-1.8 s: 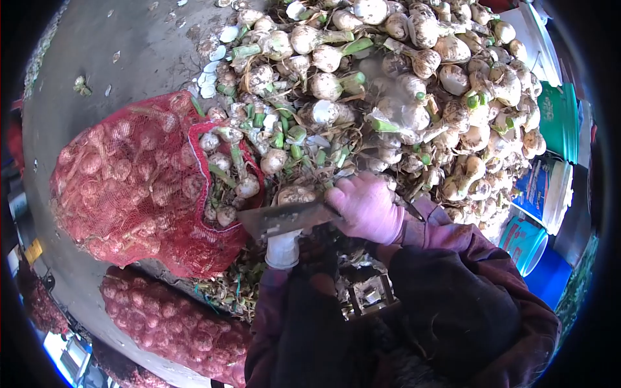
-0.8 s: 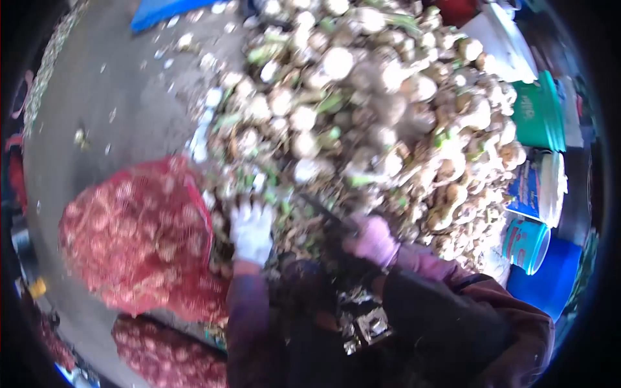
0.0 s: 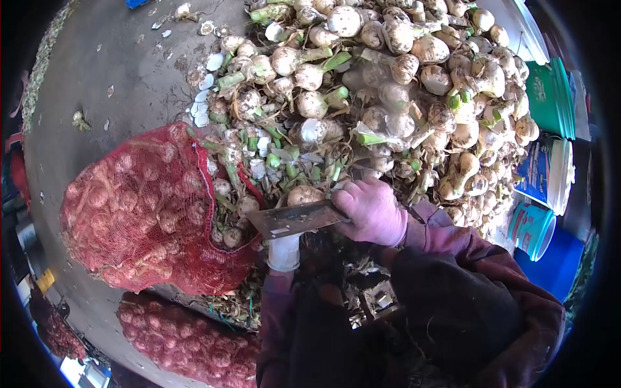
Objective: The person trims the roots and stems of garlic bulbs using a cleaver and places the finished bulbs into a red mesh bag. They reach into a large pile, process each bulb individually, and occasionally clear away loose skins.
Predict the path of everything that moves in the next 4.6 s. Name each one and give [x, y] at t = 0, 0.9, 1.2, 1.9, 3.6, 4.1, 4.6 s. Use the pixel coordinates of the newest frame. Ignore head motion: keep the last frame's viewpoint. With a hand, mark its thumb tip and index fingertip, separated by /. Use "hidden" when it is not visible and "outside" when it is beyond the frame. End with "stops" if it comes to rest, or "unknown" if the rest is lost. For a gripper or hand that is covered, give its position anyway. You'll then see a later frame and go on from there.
metal cleaver: [296, 219] [307, 177] [305, 204] [328, 175] [277, 219] [307, 170] [301, 176]
garlic bulb: [305, 198] [303, 200] [300, 217] [420, 50] hidden hidden hidden
garlic bulb: hidden hidden hidden hidden [279, 194] [279, 193] [295, 213]
left hand: [278, 207]/[295, 194] [309, 216]/[279, 184] [292, 208]/[291, 197] [292, 127]/[278, 86] [268, 221]/[245, 191] [289, 212]/[257, 175] [287, 204]/[285, 194]
right hand: [335, 218]/[340, 202] [332, 214]/[331, 202] [333, 216]/[335, 205] [344, 206]/[347, 195] [322, 217]/[328, 201] [331, 199]/[333, 193] [322, 208]/[329, 195]

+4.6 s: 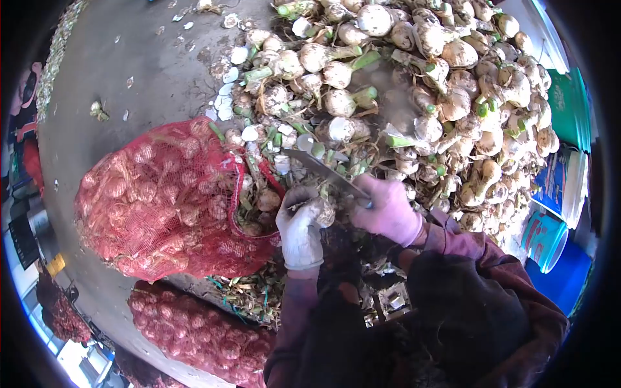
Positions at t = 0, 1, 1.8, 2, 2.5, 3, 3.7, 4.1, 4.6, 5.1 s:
metal cleaver: [328, 176] [360, 186] [370, 177] [351, 201] [333, 214] [348, 155] [325, 224] [324, 226] [321, 246] [358, 179]
garlic bulb: hidden hidden [295, 255] [314, 199] [340, 212] [357, 225] [326, 206] [332, 210] [326, 220] [296, 274]
left hand: [313, 203]/[311, 192] [280, 210]/[264, 184] [287, 244]/[301, 223] [314, 220]/[305, 180] [326, 211]/[328, 197] [360, 242]/[351, 201] [323, 221]/[320, 200] [327, 225]/[323, 204] [322, 241]/[317, 220] [291, 256]/[299, 229]
right hand: [348, 208]/[356, 196] [376, 230]/[372, 221] [384, 199]/[386, 192] [372, 211]/[376, 202] [373, 219]/[375, 204] [362, 197]/[370, 191] [372, 223]/[369, 204] [372, 225]/[369, 207] [364, 233]/[360, 214] [378, 196]/[380, 188]

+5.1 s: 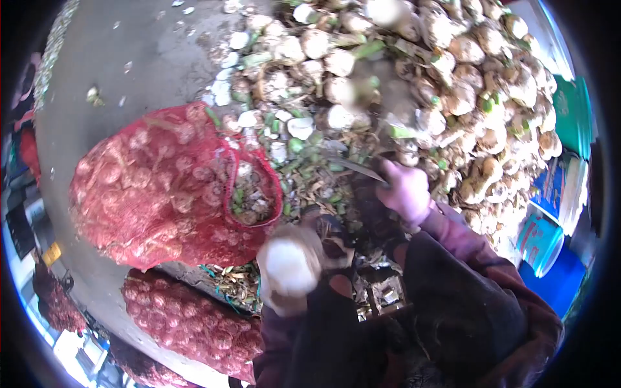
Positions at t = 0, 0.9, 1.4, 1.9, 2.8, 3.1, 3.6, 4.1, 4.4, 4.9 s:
metal cleaver: [356, 169] [351, 177] [345, 175] [350, 178] [346, 176] [345, 178] stops
open red mesh bag of garlic: [173, 189] [156, 194] [165, 192] [171, 193] [171, 193] [169, 191] [162, 193] [145, 196] [147, 201] [151, 202]
left hand: [284, 246]/[294, 218] [185, 206]/[173, 209] [219, 201]/[212, 191] [165, 300]/[167, 284] [170, 272]/[175, 258] [198, 243]/[200, 234] [158, 279]/[154, 275] [150, 143]/[149, 125] [130, 172]/[131, 166] [210, 126]/[199, 104]
right hand: [376, 188]/[378, 179] [365, 195]/[367, 184] [362, 200]/[359, 183] [361, 198]/[366, 189] [358, 195]/[360, 183] [358, 196]/[364, 188] [361, 203]/[359, 183] [357, 199]/[358, 185] [359, 194]/[357, 182] [362, 199]/[361, 184]

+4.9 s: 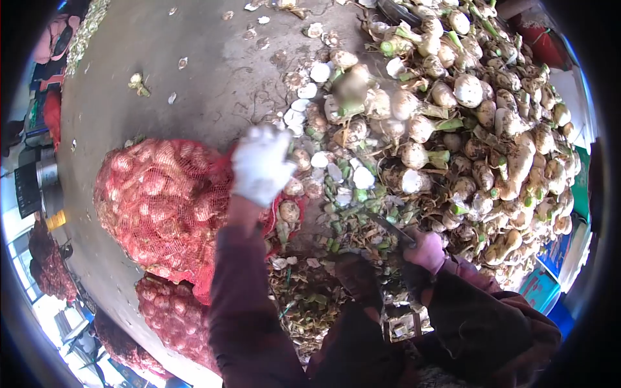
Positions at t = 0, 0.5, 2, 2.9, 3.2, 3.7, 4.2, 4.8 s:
metal cleaver: [392, 230] [400, 233] [399, 237] [403, 238] [386, 210] [397, 229] [380, 239] [402, 220]
garlic bulb: hidden hidden [392, 261] [339, 288] [500, 285] hidden hidden hidden
garlic bulb: hidden hidden [325, 239] [325, 239] [325, 239] [322, 223] [380, 238] [384, 296]
left hand: [289, 164]/[280, 137] [335, 185]/[318, 164] [400, 268]/[390, 248] [327, 292]/[334, 278] [450, 325]/[459, 239] [332, 222]/[318, 215] [368, 250]/[363, 226] [387, 312]/[385, 274]
right hand: [406, 250]/[407, 236] [409, 249]/[408, 232] [415, 269]/[417, 257] [415, 255]/[416, 245] [409, 253]/[407, 244] [409, 255]/[414, 250] [409, 256]/[413, 243] [419, 235]/[423, 228]

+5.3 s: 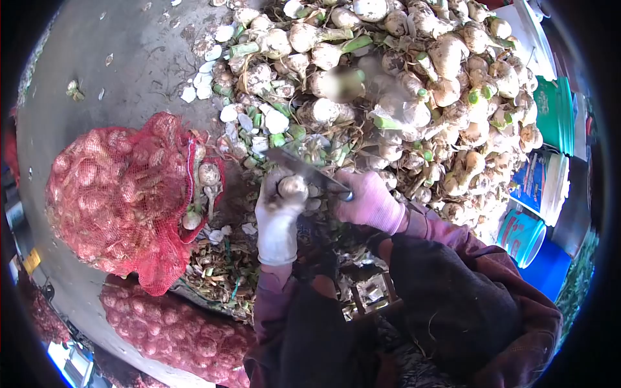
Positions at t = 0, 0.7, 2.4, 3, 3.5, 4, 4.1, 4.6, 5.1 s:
metal cleaver: [310, 173] hidden [332, 165] [310, 173] [322, 171] [332, 169] [334, 171] stops
garlic bulb: [292, 189] [515, 112] hidden hidden hidden hidden hidden hidden hidden
garlic bulb: [209, 174] [209, 174] [314, 266] [297, 206] [466, 117] hidden hidden hidden hidden
small garlic bulb: hidden hidden [240, 203] [240, 203] [240, 203] [244, 191] [230, 148] hidden hidden
left hand: [294, 186]/[290, 173] [377, 167]/[342, 87] [294, 263]/[299, 216] [292, 201]/[291, 184] [333, 159]/[286, 99] [252, 192]/[234, 188] [245, 154]/[226, 146] [212, 173]/[190, 167] [215, 178]/[190, 170]
right hand: [336, 201]/[334, 187] [347, 197]/[340, 178] [343, 177]/[348, 172] [334, 200]/[336, 186] [348, 198]/[345, 186] [351, 204]/[352, 183] stops

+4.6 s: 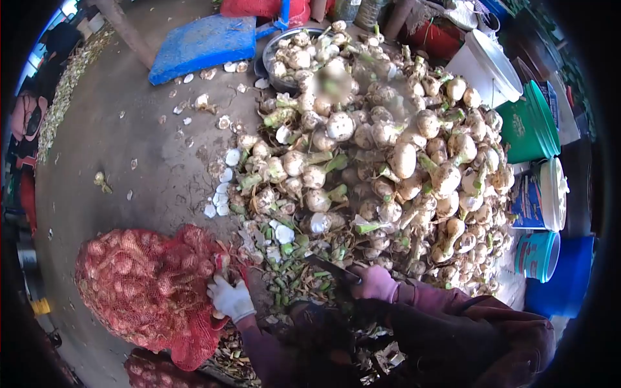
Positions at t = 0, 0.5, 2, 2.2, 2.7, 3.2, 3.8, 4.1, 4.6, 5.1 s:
metal cleaver: [333, 270] [335, 268] [299, 303] [326, 269] [303, 297] [310, 271] [339, 266] [343, 264] [330, 271] [322, 284]
garlic bulb with green stem: hidden hidden hidden hidden hidden hidden hidden hidden [262, 312] [308, 312]
left hand: [237, 276]/[218, 271] [239, 278]/[218, 273] [312, 319]/[306, 297] [320, 320]/[293, 288] [302, 316]/[296, 289] [314, 296]/[297, 278] [291, 291]/[282, 263] [259, 278]/[243, 275] [270, 308]/[252, 306] [309, 314]/[302, 294]
right hand: [351, 290]/[349, 272] [352, 290]/[351, 274] [337, 289]/[331, 279] [343, 282]/[344, 271] [337, 285]/[336, 277] [333, 293]/[336, 287] [357, 287]/[354, 277] [357, 288]/[356, 281] [350, 290]/[348, 279] [341, 288]/[341, 278]

